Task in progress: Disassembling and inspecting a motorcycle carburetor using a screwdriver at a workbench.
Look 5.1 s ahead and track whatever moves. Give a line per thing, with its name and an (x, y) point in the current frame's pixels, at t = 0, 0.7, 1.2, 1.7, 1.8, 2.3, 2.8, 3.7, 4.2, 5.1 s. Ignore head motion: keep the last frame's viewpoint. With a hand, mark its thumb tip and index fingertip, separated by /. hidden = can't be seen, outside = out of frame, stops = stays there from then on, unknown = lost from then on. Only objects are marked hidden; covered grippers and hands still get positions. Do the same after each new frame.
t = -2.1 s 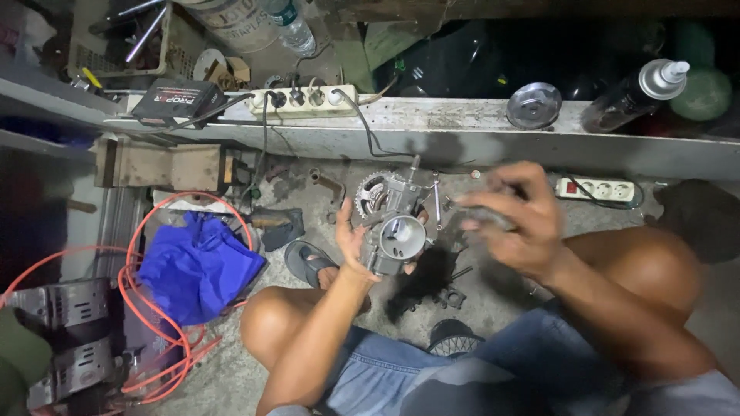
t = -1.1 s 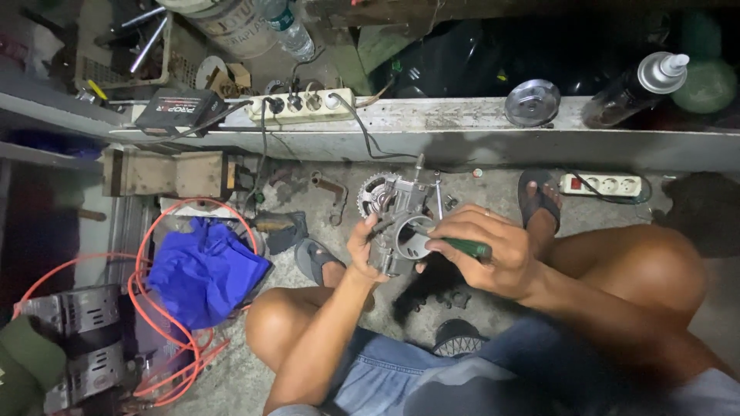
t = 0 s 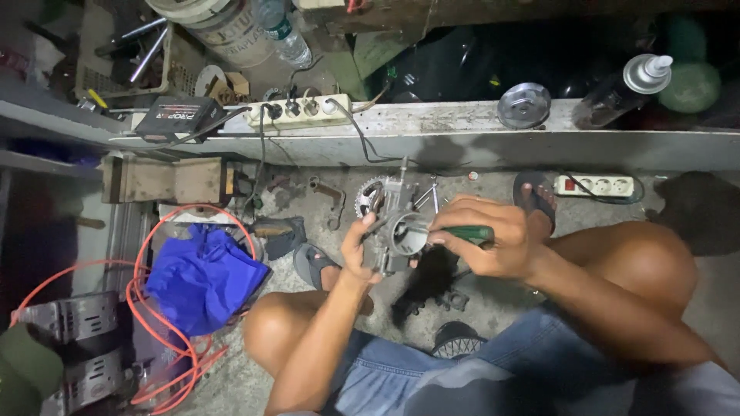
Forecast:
gray metal carburetor: (399, 224) (396, 228) (392, 229) (393, 224) (392, 224) (387, 216) (366, 210) (359, 202) (366, 214) (322, 198)
green-handled screwdriver: (445, 232) (438, 245) (432, 247) (439, 227) (432, 230) (427, 219) (449, 173) (392, 207) (394, 218) (421, 170)
left hand: (365, 219)/(406, 218) (366, 221)/(405, 225) (364, 218)/(401, 222) (365, 213)/(401, 217) (365, 213)/(400, 218) (363, 200)/(395, 203) (339, 198)/(367, 195) (334, 189)/(359, 187) (336, 193)/(368, 199) (297, 195)/(321, 188)
right hand: (429, 231)/(429, 231) (416, 250)/(417, 245) (411, 247)/(410, 247) (429, 239)/(430, 235) (417, 233)/(417, 232) (414, 221)/(414, 220) (439, 166)/(436, 171) (388, 224)/(391, 202) (383, 223)/(381, 210) (413, 174)/(419, 150)

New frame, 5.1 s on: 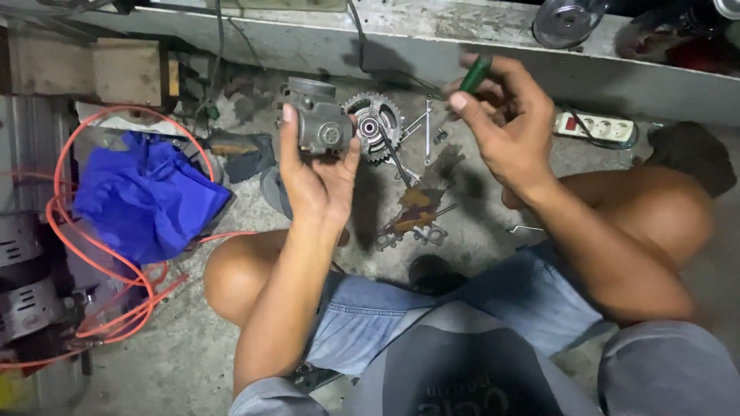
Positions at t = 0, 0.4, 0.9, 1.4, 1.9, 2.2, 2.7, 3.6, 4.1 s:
gray metal carburetor: (318, 119) (330, 118) (351, 123) (375, 124) (379, 127) (386, 123) (377, 131) (371, 108) (363, 115)
green-handled screwdriver: (462, 92) (451, 100) (430, 130) (441, 130) (443, 134) (452, 131) (442, 153) (474, 147) (451, 156)
left hand: (286, 112)/(315, 104) (302, 110)/(336, 108) (312, 111)/(358, 117) (337, 131)/(349, 122) (367, 163)/(326, 120) (390, 174)/(336, 109) (391, 173)/(325, 111) (407, 142)/(335, 99) (408, 145)/(330, 92)
right hand: (451, 97)/(464, 64) (441, 108)/(465, 63) (429, 139)/(413, 103) (403, 159)/(411, 92) (410, 166)/(420, 101) (410, 160)/(425, 94) (407, 186)/(421, 125) (470, 164)/(493, 150) (453, 166)/(464, 158)

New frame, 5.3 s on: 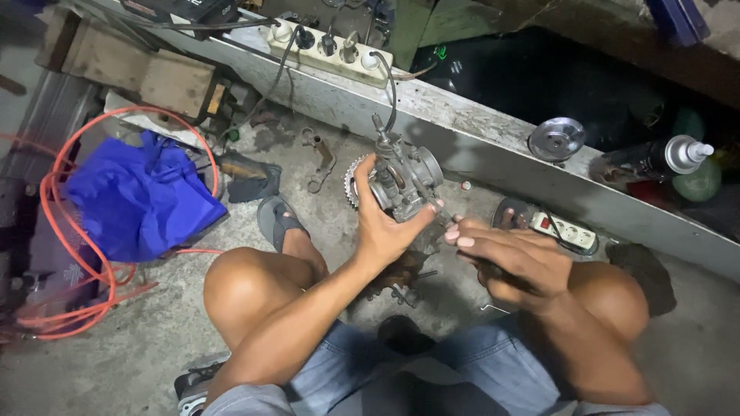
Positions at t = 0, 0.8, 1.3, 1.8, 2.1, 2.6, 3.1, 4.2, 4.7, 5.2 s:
gray metal carburetor: (402, 177) (416, 180) (421, 184) (424, 182) (425, 179) (425, 182) (442, 198) (435, 201) (422, 195) (424, 194)
green-handled screwdriver: (456, 229) (480, 232) (484, 235) (484, 226) (489, 227) (478, 226) (487, 218) (478, 219) (473, 206) (466, 209)
left hand: (431, 209)/(370, 156) (443, 213)/(389, 159) (445, 215)/(394, 164) (447, 213)/(395, 162) (447, 210)/(392, 161) (450, 215)/(398, 164) (466, 223)/(422, 170) (469, 225)/(413, 185) (459, 219)/(404, 180) (457, 215)/(400, 176)
right hand: (482, 282)/(463, 250) (489, 251)/(492, 241) (477, 263)/(489, 248) (498, 264)/(494, 243) (493, 249)/(492, 249) (498, 257)/(491, 241) (512, 227)/(488, 220) (521, 187)/(523, 238) (544, 179)/(510, 199) (478, 177)/(485, 223)

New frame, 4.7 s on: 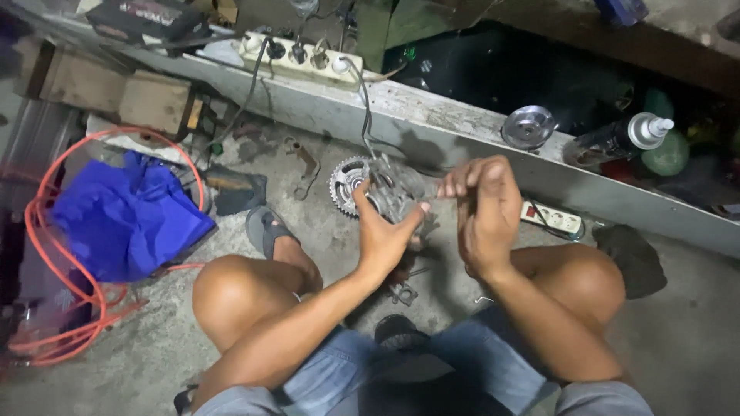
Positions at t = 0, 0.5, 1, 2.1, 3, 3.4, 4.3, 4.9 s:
gray metal carburetor: (397, 192) (398, 190) (420, 207) (387, 182) (394, 186) (407, 194) (390, 184) (400, 252)
green-handled screwdriver: (438, 195) (435, 200) hidden (439, 198) (438, 201) (437, 213) (427, 207) (451, 202)
left hand: (433, 211)/(379, 179) (430, 208)/(376, 175) (441, 247)/(418, 185) (421, 204)/(360, 173) (429, 206)/(367, 174) (432, 215)/(383, 167) (418, 208)/(362, 167) (414, 278)/(418, 226)
right hand: (501, 163)/(472, 186) (444, 169)/(455, 212) (444, 230)/(422, 229) (497, 178)/(486, 228) (486, 164)/(477, 214) (437, 230)/(476, 250) (462, 178)/(463, 228) (423, 303)/(461, 309)

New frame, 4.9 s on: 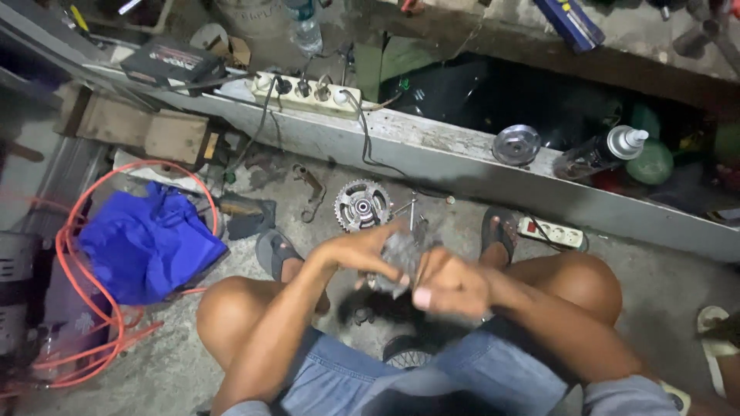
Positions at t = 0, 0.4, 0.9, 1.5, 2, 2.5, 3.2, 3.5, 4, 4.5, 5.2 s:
gray metal carburetor: (399, 261) (403, 290) (375, 186) (352, 170) (359, 182) (367, 199) stops
green-handled screwdriver: (439, 207) (453, 204) (471, 199) (434, 209) (433, 213) (437, 231) (423, 220) (433, 230) (428, 227) (434, 235) (420, 226)
left hand: (412, 283)/(415, 237) (415, 320)/(415, 274) (400, 203)/(363, 172) (389, 188)/(348, 161) (394, 190)/(349, 166) (406, 206)/(359, 182) (395, 208)/(363, 186) (392, 207)/(362, 183) (397, 211)/(363, 189) (391, 206)/(358, 188) (390, 212)/(359, 190)
right hand: (414, 296)/(452, 304) (434, 323)/(447, 327) (472, 190)/(464, 185) (434, 214)/(421, 220) (428, 210)/(418, 215) (432, 218)/(421, 217) (431, 236)/(418, 220) (433, 220)/(417, 221) (418, 226)/(414, 208) (431, 231)/(414, 226) (418, 240)/(411, 218)

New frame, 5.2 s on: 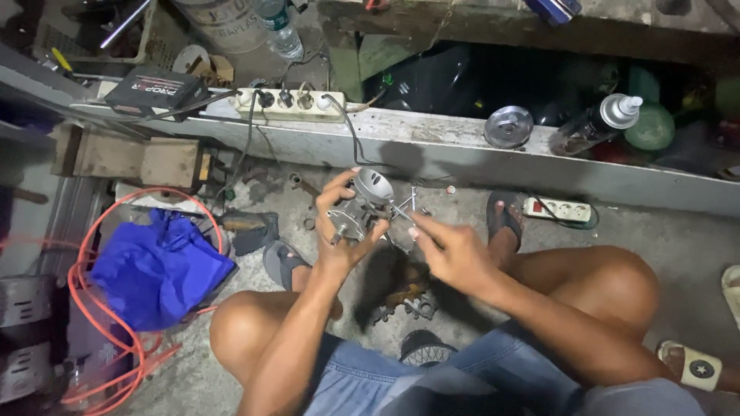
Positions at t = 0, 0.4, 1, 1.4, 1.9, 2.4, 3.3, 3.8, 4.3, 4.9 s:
gray metal carburetor: (362, 207) (363, 213) (355, 209) (356, 213) (362, 209) (355, 209) (353, 207) (353, 213) (353, 204) (347, 212)
green-handled screwdriver: (419, 225) (423, 232) (428, 237) (422, 235) (411, 226) (419, 233) (419, 232) (422, 234) (407, 218) (416, 230)
left hand: (385, 215)/(349, 198) (392, 219)/(353, 203) (384, 214)/(342, 202) (388, 218)/(345, 204) (380, 219)/(348, 202) (380, 215)/(342, 200) (376, 213)/(339, 199) (379, 217)/(339, 206) (373, 214)/(338, 198) (374, 216)/(331, 209)
right hand: (419, 239)/(409, 218) (419, 234)/(405, 220) (430, 236)/(406, 219) (421, 238)/(397, 218) (423, 240)/(406, 221) (417, 232)/(397, 223) (413, 232)/(398, 215) (422, 226)/(416, 234) (415, 233)/(400, 212) (417, 227)/(400, 226)

